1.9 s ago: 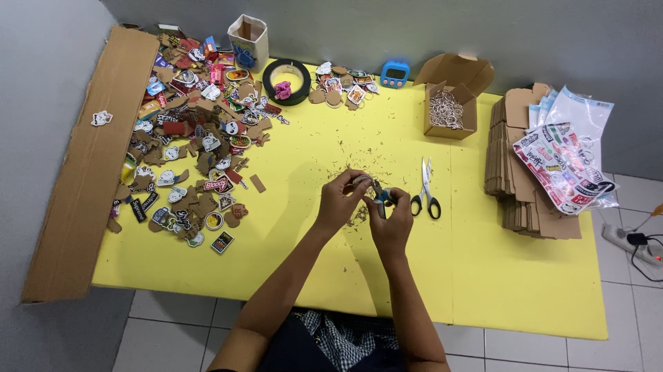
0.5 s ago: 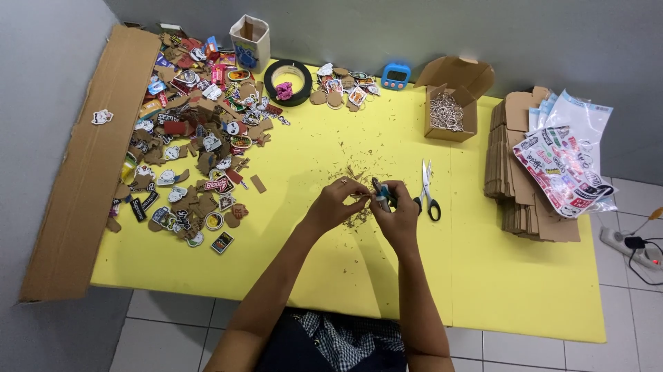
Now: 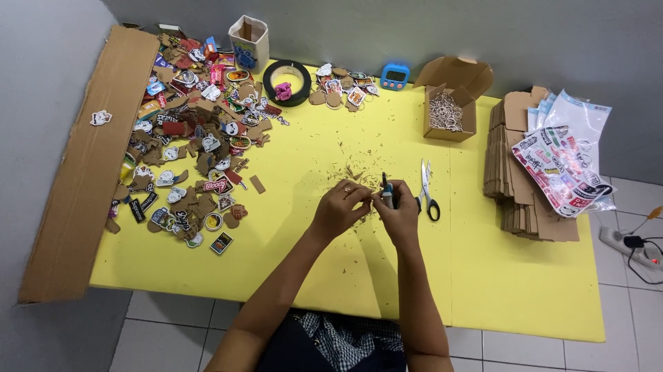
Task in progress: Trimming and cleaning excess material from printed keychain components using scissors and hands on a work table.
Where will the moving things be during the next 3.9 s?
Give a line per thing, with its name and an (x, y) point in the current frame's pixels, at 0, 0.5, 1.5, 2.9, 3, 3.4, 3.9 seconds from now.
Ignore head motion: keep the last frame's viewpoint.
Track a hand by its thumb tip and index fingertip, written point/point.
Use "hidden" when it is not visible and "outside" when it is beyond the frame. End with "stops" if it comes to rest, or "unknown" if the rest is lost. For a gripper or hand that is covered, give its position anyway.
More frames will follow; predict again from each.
left hand: (368, 196)/(368, 196) (366, 193)/(369, 194) (361, 186)/(361, 185) (366, 189)/(369, 188) (367, 189)/(370, 188) (370, 195)/(371, 192) (372, 195)/(373, 197)
right hand: (374, 198)/(380, 188) (374, 194)/(381, 186) (360, 204)/(373, 193) (375, 193)/(380, 191) stops

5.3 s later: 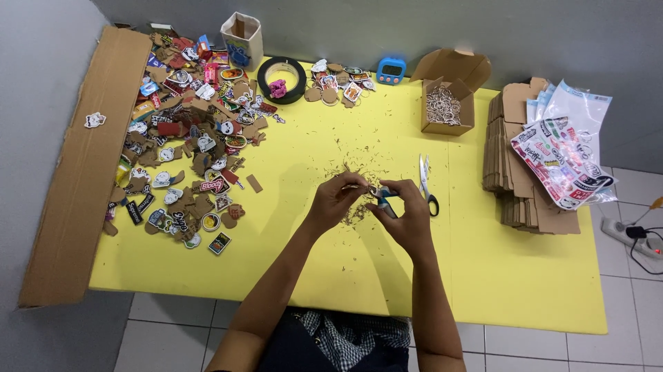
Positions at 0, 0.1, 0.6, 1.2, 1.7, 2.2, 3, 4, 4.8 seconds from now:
teal-handled cutting pliers: (383, 196) (383, 197) (394, 195) (382, 194) (386, 194) (387, 194) (398, 194) stops
left hand: (363, 188)/(365, 185) (362, 188)/(364, 186) (367, 191)/(368, 187) (369, 196)/(369, 191) (370, 198)/(369, 192) (371, 197)/(370, 194) (370, 194)/(369, 188) (375, 194)/(374, 191) (376, 194)/(377, 195)
right hand: (368, 205)/(381, 182) (368, 204)/(382, 183) (377, 196)/(387, 185) (376, 198)/(381, 185) (377, 199)/(381, 186) (377, 197)/(383, 185) (383, 197)/(390, 186) stops

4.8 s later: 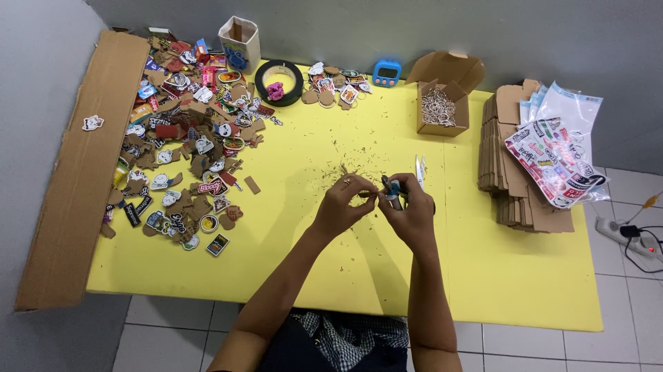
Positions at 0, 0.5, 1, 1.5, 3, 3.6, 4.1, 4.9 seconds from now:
teal-handled cutting pliers: (393, 191) (398, 185) (400, 193) (405, 194) (385, 193) (387, 195) (404, 196) (453, 207)
small printed cardboard keychain piece: (373, 192) (375, 190) (374, 189) (378, 187) (367, 189) (364, 196) (355, 173) (339, 79)
left hand: (374, 193)/(375, 194) (376, 192)/(376, 194) (376, 188)/(375, 186) (378, 188)/(378, 185) (369, 187)/(367, 185) (371, 193)/(368, 189) (356, 166)/(355, 161) (315, 172)/(312, 164)
right hand: (383, 198)/(391, 184) (379, 193)/(387, 178) (380, 185)/(393, 181) (385, 188)/(396, 183) (369, 197)/(385, 172) (370, 197)/(378, 185) (388, 197)/(396, 186) (440, 199)/(466, 199)

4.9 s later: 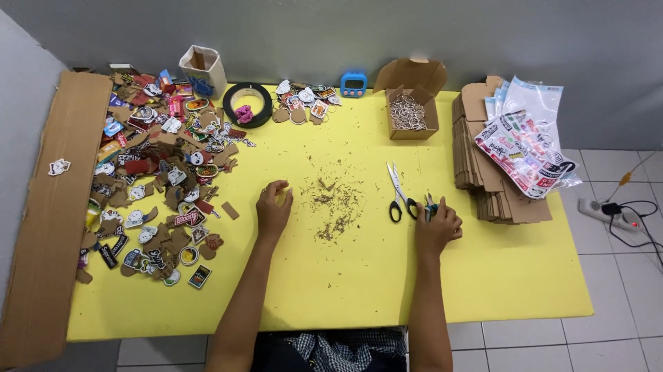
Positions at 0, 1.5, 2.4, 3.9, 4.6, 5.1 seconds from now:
teal-handled cutting pliers: (431, 210) (431, 225) stops
black-handled scissors: (399, 195) (394, 199) (398, 196) (410, 205) (411, 206) (391, 217)
round white printed keychain piece: hidden hidden hidden hidden (151, 188) (262, 190)
heap of printed cardboard cutouts: (161, 180) (161, 180) (161, 180) (146, 167) (154, 163) (154, 163)
left hand: (290, 191)/(286, 184) (288, 191)/(286, 185) (266, 195)/(260, 186) (208, 187)/(180, 173) (161, 183)/(158, 181) (261, 189)/(257, 181)
right hand: (418, 203)/(443, 200) (394, 212)/(406, 201) (406, 206)/(420, 199) (414, 203)/(427, 204) (407, 204)/(426, 200) (378, 220)/(393, 203)

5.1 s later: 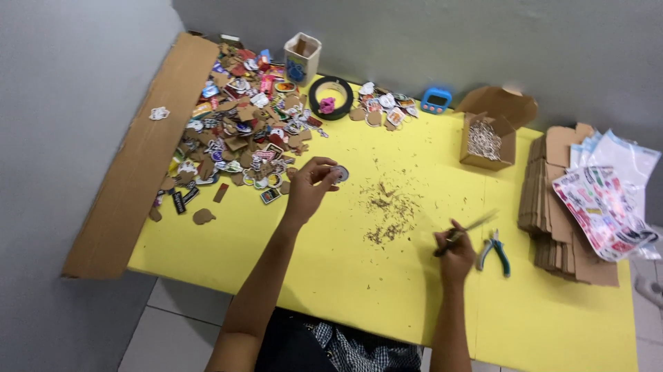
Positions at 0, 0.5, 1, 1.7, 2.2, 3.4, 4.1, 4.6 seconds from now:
black-handled scissors: (460, 232) (385, 225) (389, 223) stops
round white printed keychain piece: (339, 174) (375, 201) stops
left hand: (339, 173)/(336, 165) (378, 200)/(378, 190) (384, 202)/(386, 192) (384, 200)/(380, 192) (385, 201)/(380, 188) (386, 197)/(372, 194) (382, 199)/(379, 193) (377, 197)/(374, 193)
right hand: (432, 235)/(452, 222) (368, 246)/(374, 218) (372, 238)/(374, 218) (379, 236)/(375, 221) (379, 238)/(380, 216) (373, 238)/(371, 235) (378, 234)/(372, 223) (376, 238)/(376, 217)

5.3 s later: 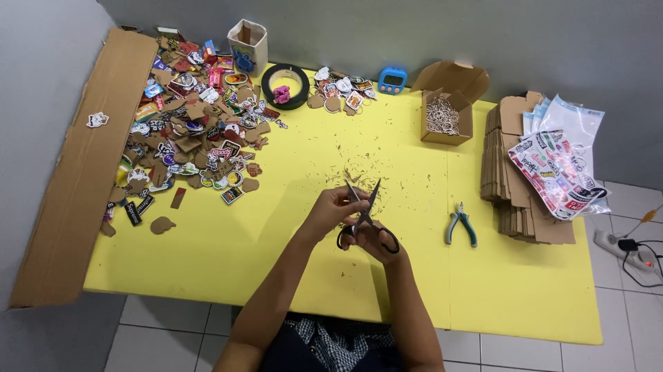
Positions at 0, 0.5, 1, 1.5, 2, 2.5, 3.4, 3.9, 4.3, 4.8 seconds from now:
black-handled scissors: (366, 216) (368, 216) (372, 206) (367, 202) (365, 203) (359, 202) (352, 206) stops
round white printed keychain piece: (350, 205) (325, 175) (350, 180) (358, 184) (355, 185) (349, 185) (338, 185) stops
left hand: (370, 204)/(368, 196) (322, 160)/(335, 161) (350, 183)/(350, 167) (361, 185)/(359, 173) (358, 185)/(355, 176) (352, 186)/(349, 176) (342, 187)/(337, 173) stops
right hand: (385, 234)/(343, 219) (381, 234)/(346, 214) (364, 222)/(355, 203) (355, 217)/(349, 208) (355, 216)/(349, 213) (350, 217)/(346, 226) (344, 221)/(339, 213) (341, 222)/(336, 215) (345, 220)/(341, 206) (344, 222)/(340, 209)

